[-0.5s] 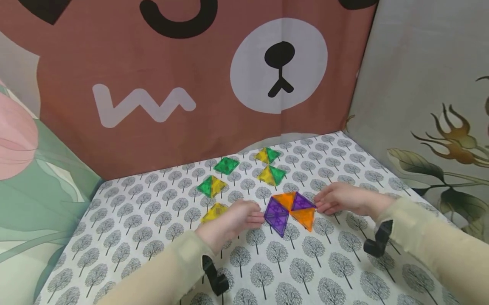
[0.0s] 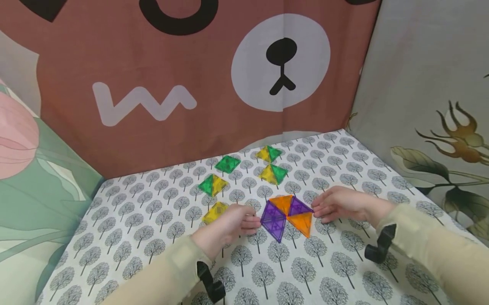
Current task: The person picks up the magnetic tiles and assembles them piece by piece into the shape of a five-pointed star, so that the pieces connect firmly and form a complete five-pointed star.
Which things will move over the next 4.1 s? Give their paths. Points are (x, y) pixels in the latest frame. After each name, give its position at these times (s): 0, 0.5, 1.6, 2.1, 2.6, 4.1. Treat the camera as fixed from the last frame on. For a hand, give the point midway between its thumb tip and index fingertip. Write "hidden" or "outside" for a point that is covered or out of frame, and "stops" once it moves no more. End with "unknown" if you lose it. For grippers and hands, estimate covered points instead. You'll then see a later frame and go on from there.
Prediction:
right hand: (318, 206) (316, 208) (308, 211) stops

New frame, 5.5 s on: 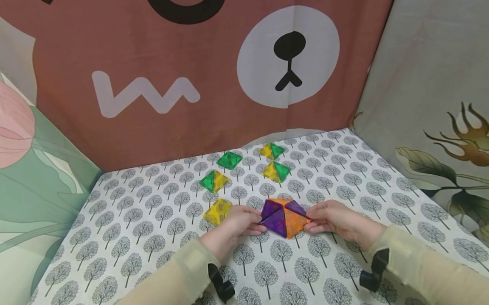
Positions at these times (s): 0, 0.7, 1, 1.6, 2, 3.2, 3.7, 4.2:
purple and orange magnetic tile assembly: (284, 218) (286, 221) (286, 221) (286, 223) (280, 228) stops
left hand: (265, 218) (265, 221) (265, 223) (264, 224) (257, 217) (198, 211) (201, 212) (208, 217)
right hand: (307, 217) (308, 218) (309, 218) (308, 217) (308, 206) (246, 200) (245, 200) (242, 207)

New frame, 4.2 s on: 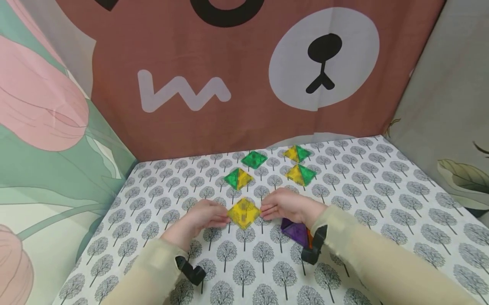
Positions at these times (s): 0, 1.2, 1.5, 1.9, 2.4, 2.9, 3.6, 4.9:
yellow magnetic tile diamond: (244, 213) (243, 212) (257, 203) (281, 195) (302, 197) (304, 199) stops
left hand: (230, 212) (230, 211) (244, 202) (267, 193) (288, 194) (290, 199) (290, 200) (285, 199)
right hand: (264, 206) (263, 205) (277, 197) (300, 192) (317, 194) (320, 197) (317, 199) (325, 206)

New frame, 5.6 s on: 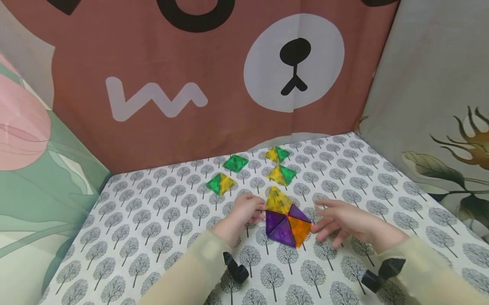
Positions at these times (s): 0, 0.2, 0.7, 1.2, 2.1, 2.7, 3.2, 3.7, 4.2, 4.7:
yellow magnetic tile diamond: (278, 202) (271, 203) (261, 216) (259, 219) stops
green and yellow magnetic tile diamond: (220, 184) (220, 184) (220, 184) (220, 184) (220, 184) (220, 184) (230, 190) (239, 191) (256, 188) (275, 192)
left hand: (265, 201) (258, 208) (249, 224) (234, 218) (192, 181) (203, 182) (219, 191) (227, 190) (242, 187) (260, 190)
right hand: (318, 206) (318, 203) (308, 199) (302, 192) (249, 174) (240, 174) (247, 184) (254, 184) (270, 183) (291, 188)

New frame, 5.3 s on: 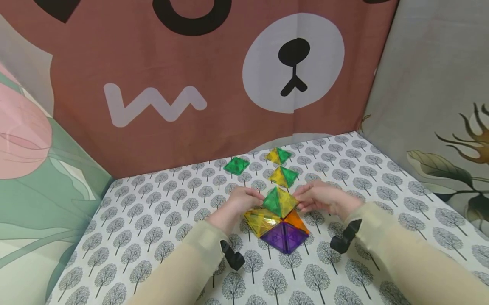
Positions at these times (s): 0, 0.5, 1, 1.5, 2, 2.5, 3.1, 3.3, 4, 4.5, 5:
yellow magnetic tile diamond: (261, 221) (261, 221) (261, 221) (261, 221) (261, 221) (260, 225) (257, 231) (259, 233) (270, 238) stops
green and yellow magnetic tile diamond: (280, 202) (280, 203) (280, 204) (278, 205) (277, 205) (276, 204) (265, 205) (262, 207) (256, 217) stops
left hand: (265, 201) (266, 203) (267, 206) (267, 206) (267, 207) (265, 207) (254, 214) (252, 218) (251, 229) (250, 230) (237, 213)
right hand: (296, 199) (296, 201) (294, 202) (292, 204) (305, 217) (315, 224) (313, 214) (313, 208) (305, 195) (305, 197) (317, 174)

